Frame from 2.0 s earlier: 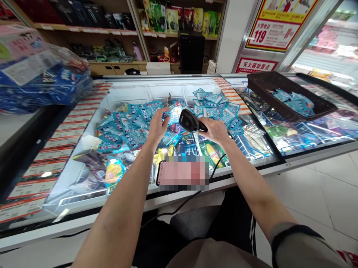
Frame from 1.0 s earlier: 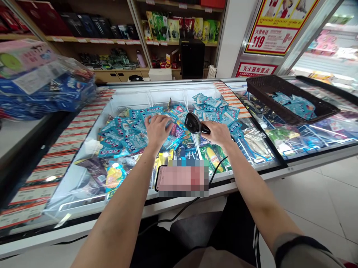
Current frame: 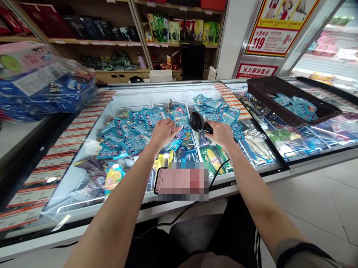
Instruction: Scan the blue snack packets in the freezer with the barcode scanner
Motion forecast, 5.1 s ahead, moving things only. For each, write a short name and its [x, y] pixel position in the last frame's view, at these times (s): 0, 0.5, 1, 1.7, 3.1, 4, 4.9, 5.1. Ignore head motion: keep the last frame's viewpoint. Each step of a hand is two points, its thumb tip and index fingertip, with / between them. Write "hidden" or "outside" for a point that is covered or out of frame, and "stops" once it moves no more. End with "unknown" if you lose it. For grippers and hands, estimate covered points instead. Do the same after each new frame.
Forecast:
black barcode scanner: [199, 123] [197, 123] [196, 123] [191, 127] [189, 130] [205, 116] [214, 115] [215, 115]
blue snack packet: [177, 125] [176, 125] [178, 125] [171, 118] [171, 117] [156, 116] [167, 119] [167, 119]
left hand: [181, 129]/[177, 128] [175, 127]/[176, 118] [178, 129]/[175, 121] [171, 124]/[167, 114] [171, 124]/[167, 114] [170, 124]/[170, 117] [195, 135]/[201, 126] [200, 136]/[205, 127]
right hand: [206, 132]/[206, 125] [205, 132]/[204, 124] [205, 132]/[203, 124] [200, 136]/[198, 126] [199, 138]/[196, 128] [211, 126]/[213, 119] [220, 126]/[221, 119] [220, 125]/[222, 118]

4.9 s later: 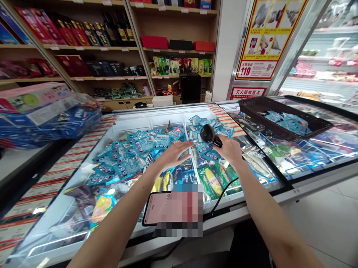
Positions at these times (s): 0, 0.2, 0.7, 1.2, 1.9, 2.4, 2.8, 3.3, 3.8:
black barcode scanner: [209, 135] [210, 134] [205, 138] [199, 144] [194, 147] [194, 148] [204, 137] stops
blue snack packet: hidden hidden [181, 146] [176, 137] [175, 139] [175, 139] [168, 138] [156, 142] [158, 141]
left hand: [190, 156]/[196, 145] [195, 156]/[200, 147] [183, 150]/[176, 142] [172, 143]/[170, 133] [171, 142]/[175, 134] [170, 142]/[174, 133] [173, 144]/[174, 137] [164, 146]/[170, 140] [168, 146]/[172, 139]
right hand: [215, 145]/[216, 138] [215, 144]/[216, 137] [211, 147]/[212, 139] [208, 153]/[205, 142] [204, 156]/[201, 146] [204, 156]/[201, 146] [211, 147]/[212, 139] [213, 145]/[216, 139] [213, 146]/[214, 137]

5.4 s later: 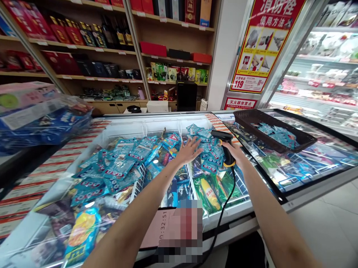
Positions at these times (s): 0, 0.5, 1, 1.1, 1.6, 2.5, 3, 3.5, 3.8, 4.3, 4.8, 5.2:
black barcode scanner: [224, 142] [210, 146] [195, 150] [196, 149] [197, 145] [178, 164] [177, 164] [178, 162] [177, 158] [181, 151] [185, 155] [184, 156]
pile of blue snack packets: [207, 147] [186, 151] [174, 161] [175, 162] [179, 163] [178, 168] stops
blue snack packet: hidden hidden hidden hidden hidden [153, 158] [155, 158] [152, 157] [138, 161] [119, 172] stops
left hand: [202, 151]/[201, 140] [189, 159]/[190, 147] [178, 165]/[179, 151] [176, 164]/[177, 150] [182, 165]/[181, 149] [148, 154]/[144, 156] [148, 155]/[143, 156] [147, 155]/[143, 151] [139, 158]/[140, 152] [164, 165]/[166, 155] [161, 164]/[169, 154] [168, 165]/[168, 158]

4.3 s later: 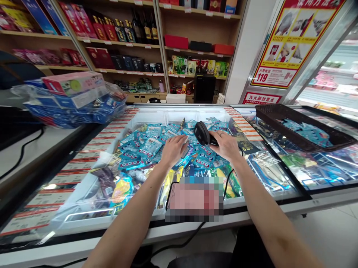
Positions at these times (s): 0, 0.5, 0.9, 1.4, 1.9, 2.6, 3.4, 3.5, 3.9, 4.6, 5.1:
black barcode scanner: [204, 135] [206, 139] [206, 140] [207, 139] [202, 145] [202, 146] [204, 142] [206, 141] [209, 138] stops
blue snack packet: hidden hidden [187, 141] [184, 139] [187, 139] [186, 138] [174, 139] [172, 138] [170, 138] hidden hidden
left hand: [188, 145]/[189, 137] [184, 145]/[192, 138] [191, 146]/[190, 141] [184, 140]/[182, 139] [183, 139]/[184, 134] [182, 141]/[185, 130] [174, 139]/[178, 134] [179, 142]/[182, 138] [179, 145]/[184, 143] [198, 148]/[196, 145] [202, 147]/[197, 143]
right hand: [211, 143]/[209, 133] [214, 147]/[212, 137] [213, 148]/[212, 138] [215, 147]/[213, 138] [210, 153]/[208, 142] [209, 154]/[208, 145] [212, 151]/[211, 142] [212, 150]/[212, 141] [215, 148]/[215, 138] stops

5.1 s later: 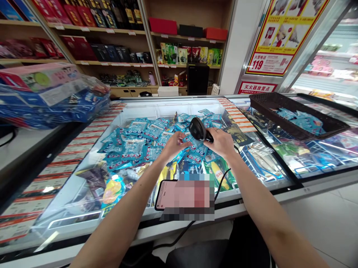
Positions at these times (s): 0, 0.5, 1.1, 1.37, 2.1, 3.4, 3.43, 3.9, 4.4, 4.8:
black barcode scanner: [199, 130] [196, 134] [193, 139] [192, 139] [191, 140] [197, 134] [197, 134] [199, 130] [197, 131] [194, 137]
blue snack packet: [186, 139] [180, 136] [173, 132] [174, 133] [173, 133] [152, 131] [152, 131] hidden hidden hidden
blue snack packet: hidden hidden hidden hidden hidden hidden hidden [188, 142] [182, 141] [176, 137]
right hand: [206, 140]/[206, 130] [203, 144]/[203, 134] [201, 148]/[200, 138] [201, 148]/[200, 139] [200, 149]/[199, 139] [204, 144]/[204, 134] [205, 143]/[204, 134] [205, 140]/[206, 131] [205, 141]/[205, 132] [202, 146]/[200, 137]

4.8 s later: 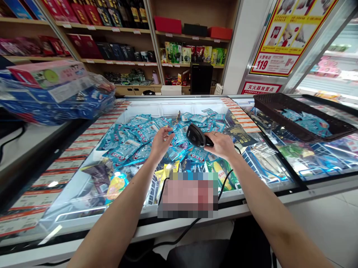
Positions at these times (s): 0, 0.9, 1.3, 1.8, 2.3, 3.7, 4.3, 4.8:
blue snack packet: [180, 136] [179, 135] [178, 135] [163, 132] [155, 131] hidden hidden hidden
blue snack packet: hidden hidden hidden hidden hidden [187, 140] [180, 139] [177, 132]
left hand: [176, 135]/[173, 132] [175, 134]/[173, 131] [175, 134]/[173, 131] [162, 134]/[163, 126] [162, 137]/[166, 134] [189, 149]/[193, 140] [184, 144]/[179, 137] [171, 135]/[170, 128]

